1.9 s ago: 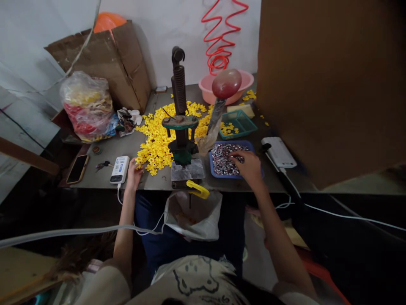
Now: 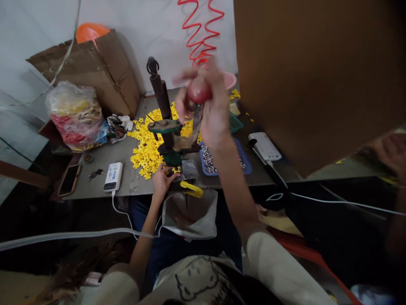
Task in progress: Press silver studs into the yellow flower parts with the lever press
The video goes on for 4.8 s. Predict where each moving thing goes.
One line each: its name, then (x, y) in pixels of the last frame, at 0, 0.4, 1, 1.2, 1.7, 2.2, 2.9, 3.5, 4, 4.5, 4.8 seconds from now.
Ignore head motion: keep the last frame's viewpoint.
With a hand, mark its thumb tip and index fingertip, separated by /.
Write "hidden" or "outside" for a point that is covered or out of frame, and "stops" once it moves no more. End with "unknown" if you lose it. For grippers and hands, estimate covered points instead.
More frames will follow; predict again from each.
press lever with red knob: (199, 91) (208, 165) (200, 85) (200, 85) (200, 85) (200, 85) (200, 85) (200, 85) (210, 176) (214, 138) (202, 89)
yellow flower parts: (173, 170) (174, 180) (175, 195) (176, 191) (188, 182) (193, 181) (182, 181) (173, 172) (178, 171) (177, 173) (182, 206)
right hand: (232, 65)/(184, 91) (244, 155)/(194, 146) (216, 158)/(216, 157) (217, 155)/(215, 154) (206, 164)/(204, 162) (195, 179)/(198, 179) (188, 183)/(182, 179) (240, 101)/(221, 99) (220, 152)/(193, 162) (225, 144)/(199, 137) (215, 164)/(214, 158)

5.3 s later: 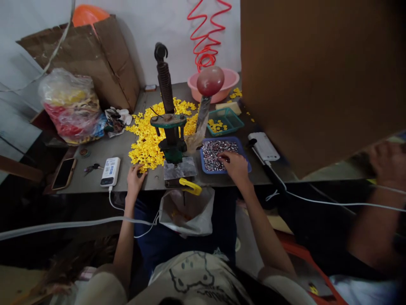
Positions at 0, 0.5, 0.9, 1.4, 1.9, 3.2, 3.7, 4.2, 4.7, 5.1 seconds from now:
press lever with red knob: (210, 83) (210, 83) (210, 83) (210, 83) (210, 83) (219, 158) (209, 81) stops
yellow flower parts: hidden hidden (148, 167) (157, 171) (173, 174) hidden (164, 191) (179, 183) (179, 182) (171, 175)
left hand: (146, 171)/(144, 165) (137, 161)/(144, 166) (144, 158)/(150, 160) (164, 171)/(162, 165) (180, 177)/(176, 170) unknown
right hand: (220, 158)/(217, 157) (221, 151)/(218, 152) (221, 152)/(218, 152) (214, 156)/(214, 157) (174, 172)/(175, 172) (249, 166)/(211, 148) (215, 157)/(213, 157) (196, 169)/(199, 170) (180, 179)/(182, 181) (224, 129)/(216, 128)

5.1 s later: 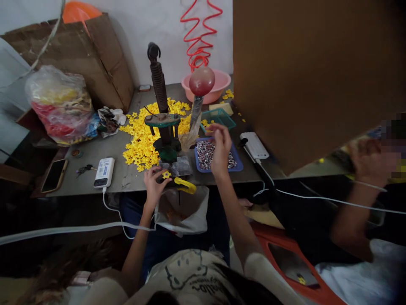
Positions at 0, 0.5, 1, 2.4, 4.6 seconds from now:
press lever with red knob: (202, 83) (212, 177) (203, 86) (203, 86) (208, 158)
yellow flower parts: (166, 175) (170, 168) (171, 187) hidden hidden
yellow flower parts: hidden hidden hidden (135, 163) (168, 170)
left hand: (170, 177)/(168, 170) (172, 171)/(168, 166) (176, 189)/(174, 181) (141, 164)/(138, 158) (171, 171)/(168, 167)
right hand: (216, 129)/(209, 128) (219, 153)/(190, 166) (209, 149)/(204, 141) (211, 155)/(210, 155) (249, 150)/(201, 142)

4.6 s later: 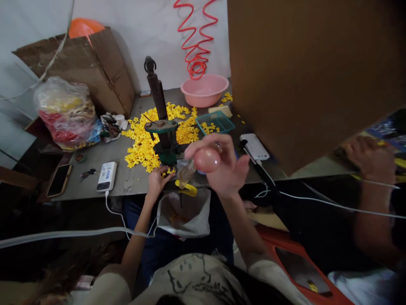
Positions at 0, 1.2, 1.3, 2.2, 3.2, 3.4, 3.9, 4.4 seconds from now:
press lever with red knob: (206, 159) (199, 88) (199, 88) (199, 88) (213, 179) (208, 162) (200, 88) (200, 88)
yellow flower parts: (169, 172) (171, 183) (172, 183) (176, 179) (173, 170) (171, 171) hidden hidden
left hand: (172, 173)/(169, 169) (174, 188)/(171, 175) (176, 187)/(173, 177) (181, 182)/(178, 174) (173, 173)/(170, 169) (171, 174)/(168, 169) (153, 178)/(156, 173) (146, 167)/(148, 162)
right hand: (243, 151)/(198, 144) (208, 158)/(207, 158) (209, 156)/(208, 156) (176, 177)/(175, 179) (199, 163)/(188, 175) (242, 153)/(198, 145) (214, 163)/(212, 158) (214, 161)/(211, 160)

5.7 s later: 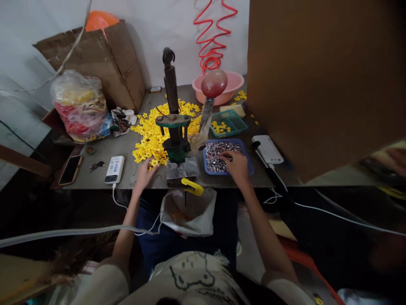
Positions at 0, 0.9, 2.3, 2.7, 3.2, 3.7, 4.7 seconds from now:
press lever with red knob: (214, 85) (214, 85) (224, 147) (216, 84) (216, 84) (216, 84) (222, 181)
yellow flower parts: (152, 164) (174, 180) (178, 171) (168, 190) (172, 176) (177, 179) (178, 169)
left hand: (159, 164)/(156, 162) (184, 181)/(181, 174) (177, 175)/(176, 170) (173, 193)/(174, 187) (176, 181)/(171, 170) (184, 183)/(180, 173) (179, 171)/(176, 166)
right hand: (220, 156)/(219, 157) (179, 176)/(180, 176) (249, 146)/(216, 136) (221, 158)/(222, 159) (207, 160)/(206, 161) (178, 176)/(178, 178) (225, 171)/(200, 165)

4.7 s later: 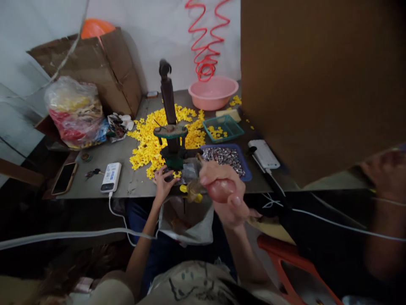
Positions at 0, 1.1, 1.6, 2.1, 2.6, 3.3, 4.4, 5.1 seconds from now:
press lever with red knob: (221, 189) (214, 95) (214, 95) (214, 95) (214, 95) (214, 95) (212, 93) (225, 164)
yellow flower parts: hidden hidden (136, 169) (151, 172) (163, 175) (167, 183) (171, 175) (175, 176)
left hand: (177, 176)/(174, 171) (150, 167)/(150, 162) (137, 163)/(137, 160) (155, 167)/(157, 162) (168, 178)/(167, 171) (175, 187)/(173, 176) (175, 178)/(174, 170) (176, 179)/(175, 174)
right hand: (225, 184)/(199, 175) (231, 185)/(221, 181) (220, 165)/(219, 163) (219, 163)/(220, 162) (211, 162)/(211, 161) (172, 179)/(171, 178) (230, 44)/(193, 79) (245, 157)/(213, 145)

